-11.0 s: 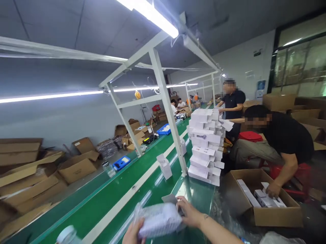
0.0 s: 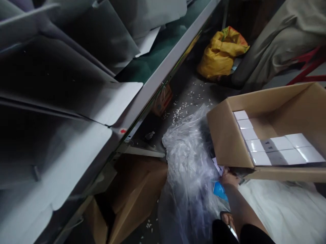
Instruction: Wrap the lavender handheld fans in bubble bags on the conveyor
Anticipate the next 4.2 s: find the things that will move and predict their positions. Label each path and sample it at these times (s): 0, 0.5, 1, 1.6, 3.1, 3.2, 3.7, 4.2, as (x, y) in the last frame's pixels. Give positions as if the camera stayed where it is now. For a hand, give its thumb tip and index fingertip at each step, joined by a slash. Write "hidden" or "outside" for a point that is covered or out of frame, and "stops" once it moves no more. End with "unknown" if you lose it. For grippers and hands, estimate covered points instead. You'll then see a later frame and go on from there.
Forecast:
small white product box: (219, 167) outside hidden hidden hidden hidden hidden hidden

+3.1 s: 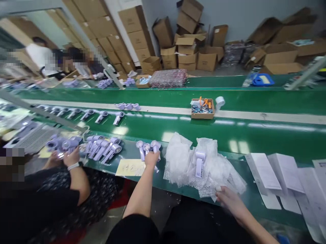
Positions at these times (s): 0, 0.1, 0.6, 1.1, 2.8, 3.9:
small white product box: (264, 176) (264, 176) (264, 176) (264, 176) (264, 176) (235, 170)
lavender handheld fan: (155, 148) (159, 147) (287, 215) (305, 225) outside (277, 158)
clear bubble bag: (231, 178) (231, 178) (228, 171) (238, 176) (297, 221) (244, 155)
left hand: (159, 151)/(157, 154) (165, 150)/(164, 155) (248, 190)/(247, 188) (248, 184)/(250, 177) (300, 230)/(293, 210) (239, 148)/(231, 146)
right hand: (216, 191)/(216, 192) (215, 190)/(216, 192) (278, 208)/(278, 203) (290, 218)/(274, 204) outside (264, 164)/(262, 152)

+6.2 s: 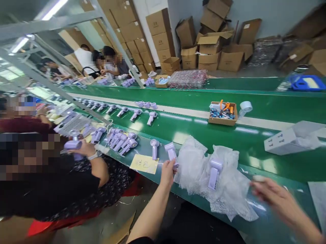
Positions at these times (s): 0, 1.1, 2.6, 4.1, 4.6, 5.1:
lavender handheld fan: (172, 155) outside outside hidden outside outside
clear bubble bag: (238, 197) (259, 188) (284, 231) outside outside (307, 206)
left hand: (177, 160)/(177, 164) (252, 173)/(249, 168) outside outside/(310, 210) (304, 190)/(289, 182) (302, 201)/(291, 189)
right hand: (247, 185)/(245, 177) outside/(320, 243) (288, 243)/(288, 239) unknown

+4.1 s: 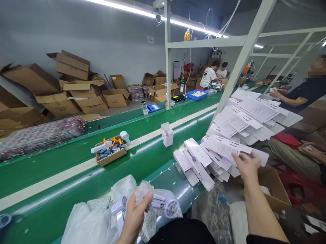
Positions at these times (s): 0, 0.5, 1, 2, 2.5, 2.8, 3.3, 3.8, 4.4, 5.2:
lavender handheld fan: (159, 203) (156, 186) (151, 190) hidden hidden hidden hidden hidden hidden hidden
clear bubble bag: (158, 201) (154, 186) (149, 189) hidden hidden hidden hidden hidden hidden hidden
small white product box: (243, 153) (170, 186) (167, 184) (166, 154) (165, 140) stops
lavender handheld fan: outside outside outside outside outside (139, 206) (182, 211) (183, 197) (177, 214) (180, 226)
clear bubble bag: (147, 215) (147, 215) (147, 215) (147, 215) (147, 215) (140, 217) (156, 200) (159, 203) (170, 195) (169, 202)
left hand: (153, 192)/(149, 190) (136, 184)/(138, 182) (146, 188)/(142, 185) (111, 224)/(115, 222) outside (135, 227)/(141, 231) (147, 192)/(147, 193) (153, 193)/(154, 187) (166, 198)/(168, 198) (169, 218)/(170, 220)
right hand: (233, 153)/(234, 155) (163, 194)/(157, 189) (165, 197)/(162, 185) unknown

